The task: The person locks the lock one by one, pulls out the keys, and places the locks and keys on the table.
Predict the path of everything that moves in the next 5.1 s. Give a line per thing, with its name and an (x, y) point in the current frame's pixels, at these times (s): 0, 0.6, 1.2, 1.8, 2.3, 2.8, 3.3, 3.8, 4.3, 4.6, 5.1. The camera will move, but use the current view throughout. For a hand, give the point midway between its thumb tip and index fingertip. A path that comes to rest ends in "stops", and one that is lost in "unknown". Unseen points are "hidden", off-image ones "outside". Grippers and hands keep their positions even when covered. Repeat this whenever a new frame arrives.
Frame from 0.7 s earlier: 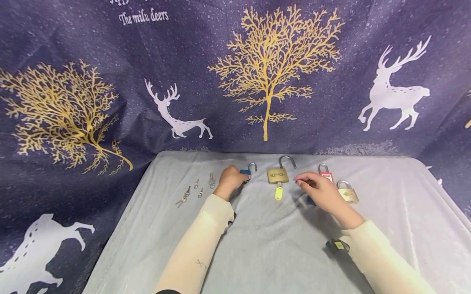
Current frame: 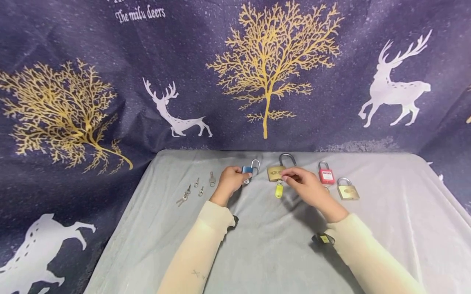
larger blue padlock: (248, 170) (262, 171) (268, 173) (273, 174) (275, 175) (276, 175) (274, 175) (274, 172) (281, 169) (283, 168) (280, 163)
silver key with ring: (247, 181) (259, 184) (264, 187) (268, 187) (270, 189) hidden hidden hidden (278, 181) (279, 180) (273, 176)
left hand: (247, 177) (262, 178) (269, 180) (275, 180) (277, 180) (280, 177) (278, 178) (278, 174) (279, 180) (280, 181) (277, 176)
right hand: (282, 176) (274, 166) (273, 160) (276, 159) (281, 159) (285, 162) (282, 164) (280, 159) (288, 153) (290, 152) (285, 152)

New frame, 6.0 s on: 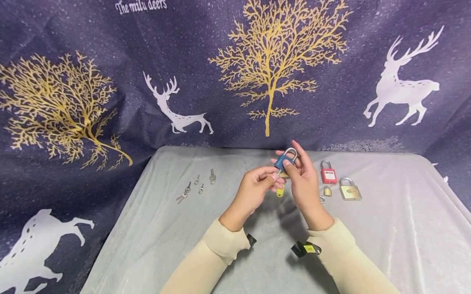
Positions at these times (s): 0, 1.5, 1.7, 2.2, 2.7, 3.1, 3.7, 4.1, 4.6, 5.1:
larger blue padlock: (283, 162) (290, 158) (291, 158) (296, 155) (304, 159) (310, 166) (326, 175) (332, 184) (332, 197) (334, 203)
silver key with ring: (276, 174) (278, 172) (275, 170) (264, 162) (244, 161) (225, 170) (215, 192) (211, 202) (209, 209) (209, 210)
left hand: (280, 174) (280, 171) (275, 167) (263, 164) (241, 164) (224, 172) (213, 193) (207, 204) (206, 211) (204, 211)
right hand: (289, 151) (296, 147) (298, 147) (299, 147) (305, 152) (312, 158) (326, 168) (332, 177) (332, 188) (331, 195)

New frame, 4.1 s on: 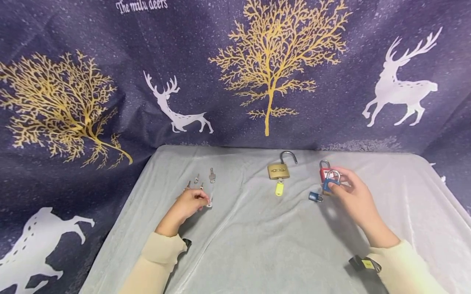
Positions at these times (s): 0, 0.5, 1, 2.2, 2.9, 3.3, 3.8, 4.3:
larger blue padlock: (330, 184) (331, 196) (332, 202) (332, 213) stops
left hand: (207, 203) (205, 210) (204, 209) (239, 181) (264, 172) (267, 170) (271, 172) (270, 171)
right hand: (330, 176) (331, 187) (330, 194) (330, 206) (329, 205) (329, 205) (331, 198) (318, 187)

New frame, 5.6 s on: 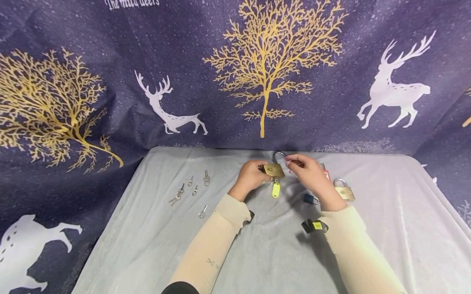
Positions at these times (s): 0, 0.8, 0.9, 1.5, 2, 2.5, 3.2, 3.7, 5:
large brass padlock: (274, 170) (279, 171) (281, 170) (278, 168) (278, 169) (277, 169) (278, 170) (280, 171) (289, 176)
left hand: (270, 173) (275, 173) (276, 173) (273, 169) (275, 166) (277, 167) (277, 166) (281, 168) (294, 167)
right hand: (286, 161) (284, 159) (286, 159) (286, 153) (287, 152) (285, 152) (293, 145) (291, 145) (306, 142)

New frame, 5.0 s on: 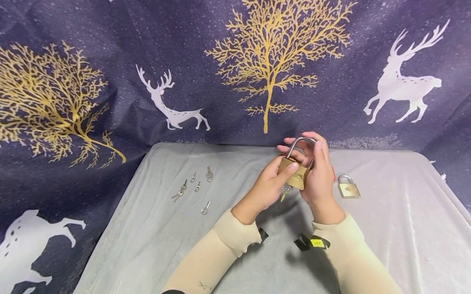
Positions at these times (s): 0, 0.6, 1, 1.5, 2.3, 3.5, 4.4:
large brass padlock: (294, 172) (291, 172) (289, 173) (287, 174) (289, 171) (303, 164) (294, 149)
key with yellow tag: (285, 193) (280, 197) (278, 198) (277, 199) (281, 196) (287, 190) (282, 177)
left hand: (298, 163) (296, 163) (294, 165) (294, 165) (296, 164) (300, 181) (292, 165)
right hand: (311, 138) (306, 141) (304, 143) (300, 148) (303, 144) (325, 135) (300, 138)

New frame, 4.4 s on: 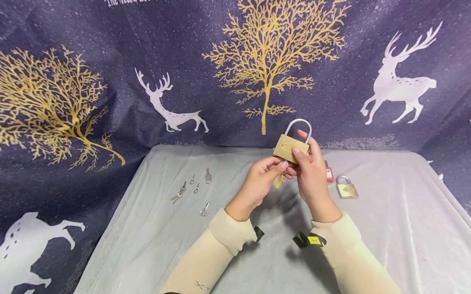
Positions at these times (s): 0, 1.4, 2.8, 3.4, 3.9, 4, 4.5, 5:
large brass padlock: (291, 149) (294, 148) (293, 154) (307, 164) (320, 174) (323, 176) (337, 190) (348, 201)
key with yellow tag: (280, 178) (283, 181) (259, 170) (222, 173) (197, 190) (194, 192) (187, 207) (186, 216)
left hand: (289, 166) (292, 170) (265, 163) (228, 166) (200, 181) (196, 183) (190, 200) (191, 210)
right hand: (296, 139) (299, 140) (298, 147) (311, 160) (322, 168) (323, 170) (338, 181) (346, 195)

